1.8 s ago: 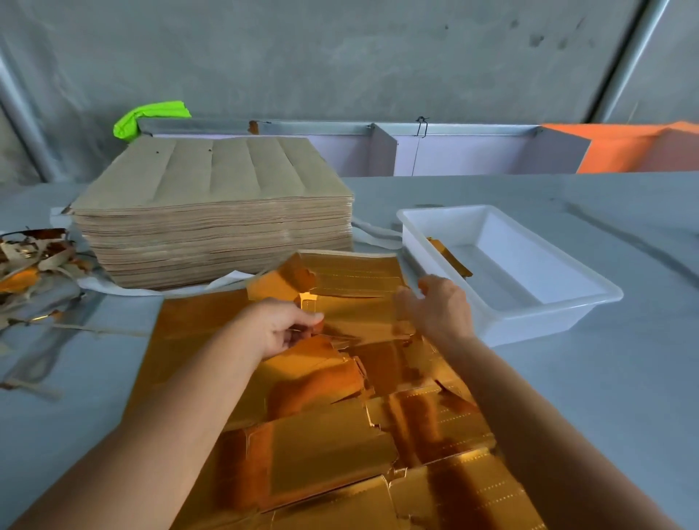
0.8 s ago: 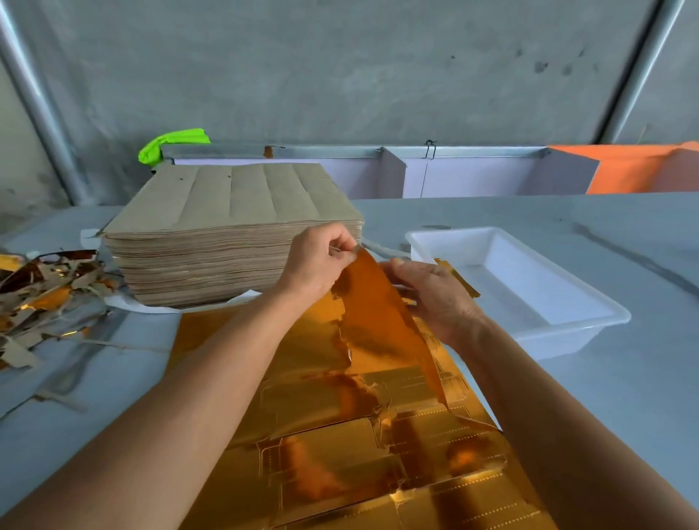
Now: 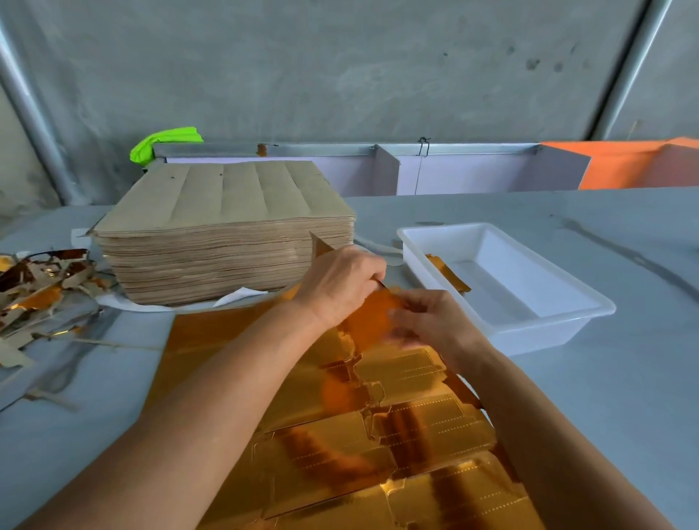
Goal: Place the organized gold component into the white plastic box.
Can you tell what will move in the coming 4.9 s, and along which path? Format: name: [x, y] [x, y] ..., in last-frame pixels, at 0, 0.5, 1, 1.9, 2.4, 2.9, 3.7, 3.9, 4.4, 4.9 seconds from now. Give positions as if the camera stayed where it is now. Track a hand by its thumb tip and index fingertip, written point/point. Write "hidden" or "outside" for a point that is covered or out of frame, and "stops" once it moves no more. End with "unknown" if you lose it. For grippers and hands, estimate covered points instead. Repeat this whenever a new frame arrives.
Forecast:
large gold die-cut sheet: [344, 421] [344, 423] [340, 427] [330, 419] [333, 417] [325, 419] [324, 415] [325, 413] [322, 415] [302, 411]
bunch of gold box blanks: [369, 315] [366, 310] [383, 299] [404, 274] [424, 282] [437, 272] [420, 263] [449, 266] [469, 247] hidden
thin cardboard waste strip: hidden hidden [405, 354] hidden hidden [415, 367] [411, 399] [422, 382] [403, 393] [344, 432]
left hand: [379, 275]/[379, 278] [368, 282]/[372, 282] [356, 277]/[358, 280] [313, 288]/[353, 233] [358, 312]/[356, 311] [363, 325]/[355, 328] [396, 314]/[387, 309] [369, 316]/[367, 335] [347, 329]/[348, 320] [342, 421]/[357, 396]
right hand: [384, 309]/[378, 307] [381, 313]/[374, 306] [407, 299]/[404, 305] [440, 268]/[431, 270] [456, 278]/[445, 278] [471, 281]/[467, 277] [464, 262]/[457, 260] [491, 267]/[482, 266] [509, 224]/[506, 212] [312, 315]/[306, 309]

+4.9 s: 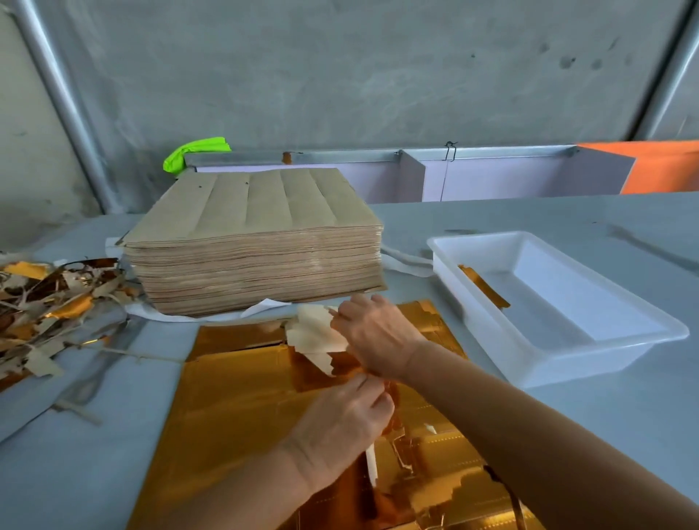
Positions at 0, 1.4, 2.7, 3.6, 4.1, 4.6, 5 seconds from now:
large gold die-cut sheet: [328, 437] [336, 418] [345, 443] [352, 496] [338, 484] [352, 503] [357, 513]
bunch of gold box blanks: hidden [362, 312] [454, 284] [417, 342] [528, 414] [605, 465] [622, 476]
thin cardboard waste strip: [374, 464] [385, 384] [354, 372] hidden hidden hidden hidden
left hand: [371, 451]/[387, 425] [340, 268]/[331, 239] [307, 267]/[316, 265] [388, 324]/[407, 331] outside outside outside
right hand: [339, 332]/[332, 325] [369, 301]/[362, 305] [496, 272]/[492, 248] [417, 330]/[418, 314] [530, 397]/[534, 374] [613, 440]/[612, 410] [636, 458]/[619, 414]

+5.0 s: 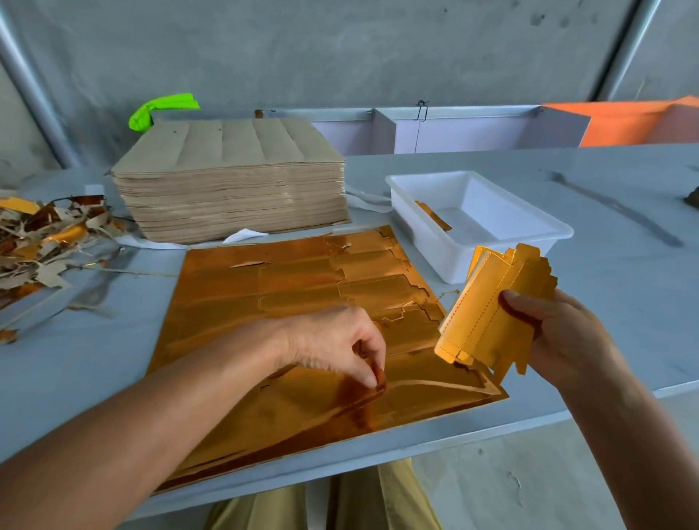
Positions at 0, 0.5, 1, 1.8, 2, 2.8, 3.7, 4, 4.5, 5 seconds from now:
large gold die-cut sheet: [317, 339] [296, 338] [304, 333] [307, 307] [306, 306] [307, 287] [283, 273] [289, 279] [277, 274] [292, 278]
bunch of gold box blanks: [497, 309] [448, 339] [469, 305] [417, 268] [408, 262] [399, 205] [311, 201] [342, 218] [294, 221] [292, 208]
angular cardboard waste strip: hidden hidden hidden hidden hidden [345, 192] [342, 250] [368, 253] [313, 255] [304, 234]
left hand: [387, 383]/[386, 382] [352, 302]/[358, 306] [380, 392]/[376, 388] [344, 242]/[325, 235] [325, 236]/[322, 240] [295, 201]/[287, 207] [279, 187]/[285, 179] [282, 192]/[290, 184] [265, 191]/[269, 183] [285, 175]/[287, 177]
right hand: [503, 292]/[501, 273] [451, 318]/[431, 300] [469, 279]/[462, 261] [419, 249]/[418, 242] [411, 239]/[408, 233] [403, 189]/[403, 183] [307, 205]/[294, 200] [332, 201]/[326, 204] [287, 232]/[283, 217] [272, 222]/[284, 205]

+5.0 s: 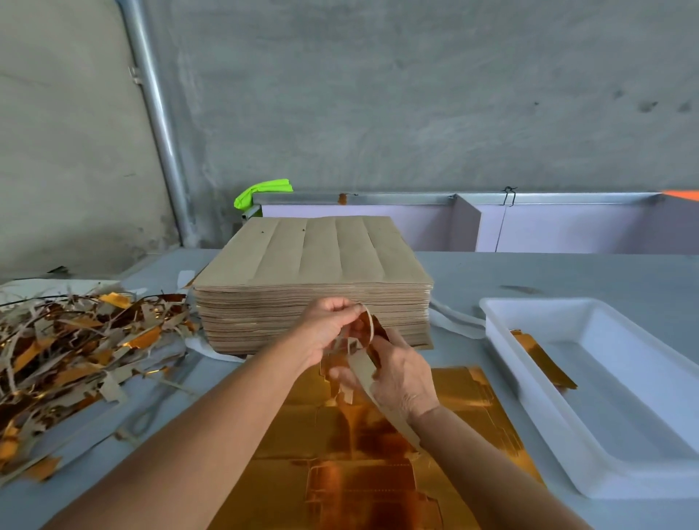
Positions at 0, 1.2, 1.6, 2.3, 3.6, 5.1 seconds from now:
large gold die-cut sheet: [355, 459] [361, 499] [354, 481] [338, 499] outside outside
bunch of gold box blanks: [366, 350] [424, 363] [423, 361] [423, 365] [420, 339] [449, 378]
angular cardboard waste strip: [377, 388] [384, 341] [370, 350] [313, 425] [300, 510] [296, 506]
left hand: [362, 309]/[364, 313] [355, 318]/[356, 320] [347, 317]/[350, 306] [353, 365]/[353, 353] [371, 321]/[371, 337] [290, 371]/[302, 342]
right hand: [340, 368]/[356, 342] [409, 342]/[400, 352] [406, 340]/[401, 351] [426, 332]/[423, 339] [448, 309]/[431, 322] [465, 373]/[448, 352]

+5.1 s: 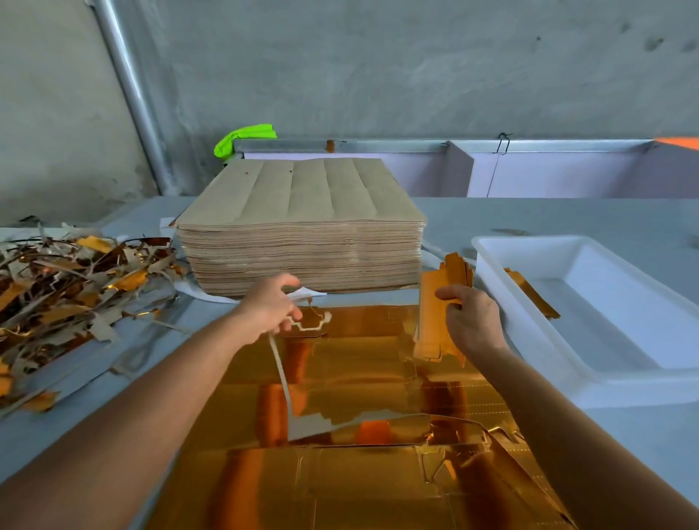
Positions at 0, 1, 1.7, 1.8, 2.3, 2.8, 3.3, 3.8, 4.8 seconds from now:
large gold die-cut sheet: [349, 437] [379, 439] [377, 442] [374, 445] [347, 472] [329, 462] [329, 464] [329, 463] [339, 450]
bunch of gold box blanks: [440, 309] [457, 325] [459, 331] [460, 329] [427, 317] [393, 321] [360, 325] [359, 328] [372, 323]
angular cardboard waste strip: [295, 426] [277, 427] [265, 428] [261, 427] [265, 439] [269, 443] [264, 447] [259, 458] [262, 464]
left hand: [283, 306]/[294, 280] [358, 357]/[351, 336] [352, 347]/[349, 337] [348, 344]/[346, 336] [339, 318]/[335, 317] [325, 339]/[326, 318] [319, 338]/[315, 330] [313, 345]/[309, 331] [315, 332]/[319, 326]
right hand: [456, 303]/[439, 285] [474, 319]/[456, 300] [475, 325]/[455, 306] [477, 323]/[457, 304] [428, 308]/[416, 306] [376, 324]/[374, 331] [361, 324]/[369, 342] [375, 315]/[382, 334] [387, 302]/[392, 317]

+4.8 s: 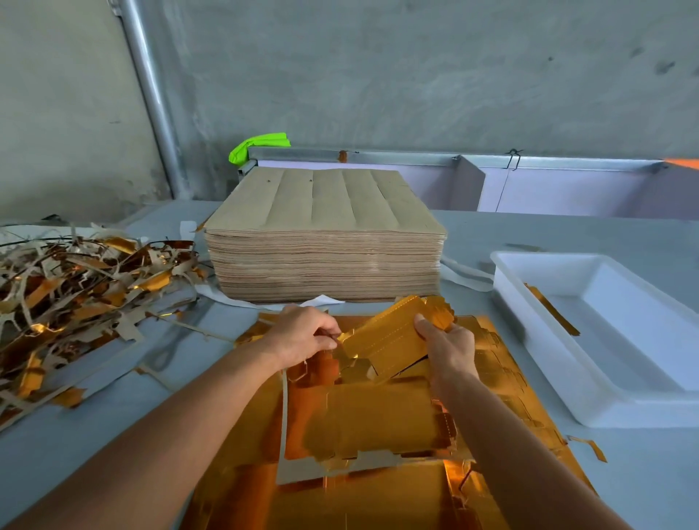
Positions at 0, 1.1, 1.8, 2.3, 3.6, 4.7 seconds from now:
large gold die-cut sheet: [366, 459] [367, 460] [378, 474] [378, 474] [395, 501] [363, 502]
bunch of gold box blanks: [395, 333] [415, 328] [438, 329] [454, 328] [490, 385] [444, 371]
angular cardboard waste strip: [288, 470] [292, 444] [339, 443] [339, 443] [339, 443] [308, 453]
left hand: [338, 340]/[341, 334] [354, 347]/[354, 337] [413, 319]/[404, 303] [398, 333]/[391, 318] [389, 422]/[392, 414] [346, 393]/[357, 361]
right hand: [411, 313]/[415, 328] [425, 312]/[432, 326] [450, 302]/[446, 304] [451, 320]/[506, 271] [498, 375]/[478, 354] [425, 358]/[419, 369]

